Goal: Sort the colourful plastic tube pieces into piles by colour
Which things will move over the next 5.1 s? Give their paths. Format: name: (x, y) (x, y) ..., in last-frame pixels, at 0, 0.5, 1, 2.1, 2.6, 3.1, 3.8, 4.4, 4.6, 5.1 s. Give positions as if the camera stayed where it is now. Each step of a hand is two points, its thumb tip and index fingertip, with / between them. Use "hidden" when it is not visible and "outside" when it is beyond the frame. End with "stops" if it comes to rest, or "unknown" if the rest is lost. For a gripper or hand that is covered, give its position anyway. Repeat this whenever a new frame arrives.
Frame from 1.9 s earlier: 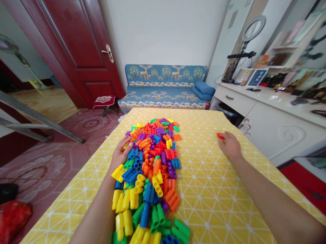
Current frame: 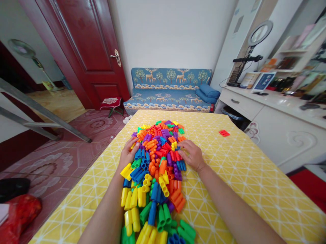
red tube piece: hidden hidden (173, 157) (173, 159) (179, 157) (207, 143) (233, 141) (230, 140) (229, 139) (229, 138)
yellow tube piece: (174, 146) (174, 146) (174, 147) (171, 152) (172, 156) (169, 161) stops
right hand: (179, 151)/(177, 146) (177, 151)/(175, 143) (176, 153)/(174, 141) (171, 162)/(170, 146) (177, 158)/(173, 145) (208, 143)/(206, 140) (212, 141)/(227, 139) (224, 143)/(232, 144) (222, 143)/(229, 143) (221, 142)/(233, 142)

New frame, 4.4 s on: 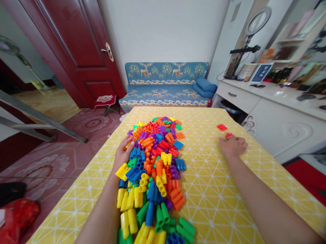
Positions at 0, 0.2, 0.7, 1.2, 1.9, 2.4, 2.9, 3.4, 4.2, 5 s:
yellow tube piece: (166, 159) (166, 159) (166, 159) (166, 159) (166, 159) (166, 159) (165, 158) (200, 132) (199, 124) (198, 124)
right hand: (222, 137)/(230, 138) (220, 138)/(227, 138) (219, 137)/(231, 136) (214, 135)/(225, 133) (201, 145)/(208, 140) (184, 150)/(181, 142) (167, 161)/(166, 158) (204, 142)/(207, 136) (189, 132)/(196, 126) (189, 132)/(195, 126)

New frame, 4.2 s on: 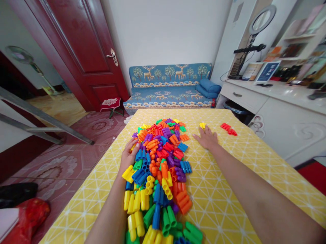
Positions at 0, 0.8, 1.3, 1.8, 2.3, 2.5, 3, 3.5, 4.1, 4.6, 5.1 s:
yellow tube piece: (176, 121) (176, 121) (176, 121) (176, 121) (176, 121) (176, 121) (176, 121) (176, 121) (175, 122) (186, 127) (199, 135)
left hand: (139, 144)/(139, 140) (139, 144)/(139, 140) (139, 144)/(139, 140) (139, 144)/(139, 140) (139, 144)/(139, 141) (139, 144)/(139, 140) (143, 142)/(142, 137) (149, 143)/(150, 137) (146, 143)/(149, 139) stops
right hand: (193, 134)/(200, 128) (193, 134)/(199, 128) (197, 133)/(200, 133) (199, 134)/(199, 135) (200, 134)/(199, 135) (200, 134)/(199, 135) (200, 134)/(199, 135) (199, 134)/(197, 135) (175, 127)/(173, 122) (177, 133)/(172, 132) (199, 136)/(197, 131)

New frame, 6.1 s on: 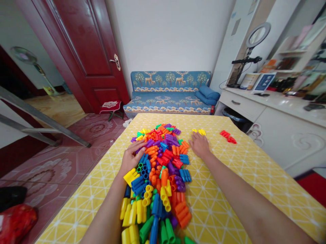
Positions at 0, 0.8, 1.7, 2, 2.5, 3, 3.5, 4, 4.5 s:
yellow tube piece: (166, 199) (166, 199) (160, 191) (167, 173) (201, 153) (207, 146) (212, 140) (208, 135) (206, 132)
right hand: (190, 140)/(191, 135) (193, 161)/(189, 158) (161, 200)/(156, 183) (173, 173)/(171, 165) (204, 154)/(205, 148) (200, 146)/(210, 140) (211, 143)/(218, 139) (213, 138)/(211, 133) (204, 138)/(208, 131)

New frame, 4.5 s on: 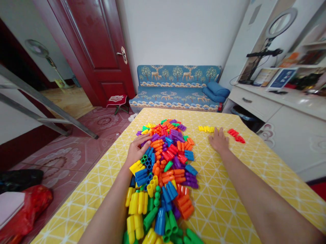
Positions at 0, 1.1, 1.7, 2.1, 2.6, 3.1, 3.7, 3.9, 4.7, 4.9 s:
yellow tube piece: (152, 186) (152, 186) (156, 183) (207, 149) (207, 146) (206, 128) stops
right hand: (211, 135)/(215, 129) (150, 193)/(146, 180) (155, 185)/(152, 185) (208, 147)/(206, 146) (206, 147)/(206, 143) (204, 129)/(207, 127) (203, 129)/(203, 127) (201, 132)/(200, 129) outside/(121, 207) outside/(127, 215)

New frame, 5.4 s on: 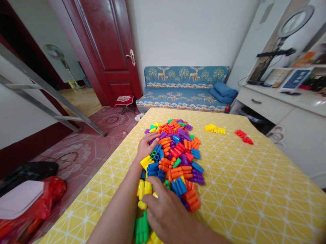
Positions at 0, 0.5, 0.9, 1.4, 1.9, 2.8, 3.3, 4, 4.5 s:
yellow tube piece: (148, 190) (210, 148) (206, 152) (210, 148) (217, 149) (221, 143) (221, 129) stops
yellow tube piece: (142, 191) (205, 146) (199, 150) (199, 144) (205, 147) (205, 147) (205, 147) (205, 147) (215, 144)
yellow tube piece: (144, 204) (212, 155) (209, 160) stops
right hand: (152, 207)/(144, 205) (209, 146)/(210, 144) (206, 151)/(206, 150) (211, 148)/(213, 147) (220, 150)/(220, 145) (220, 146)/(223, 142) (221, 131)/(223, 129) (220, 138)/(221, 140) (218, 147)/(215, 141)

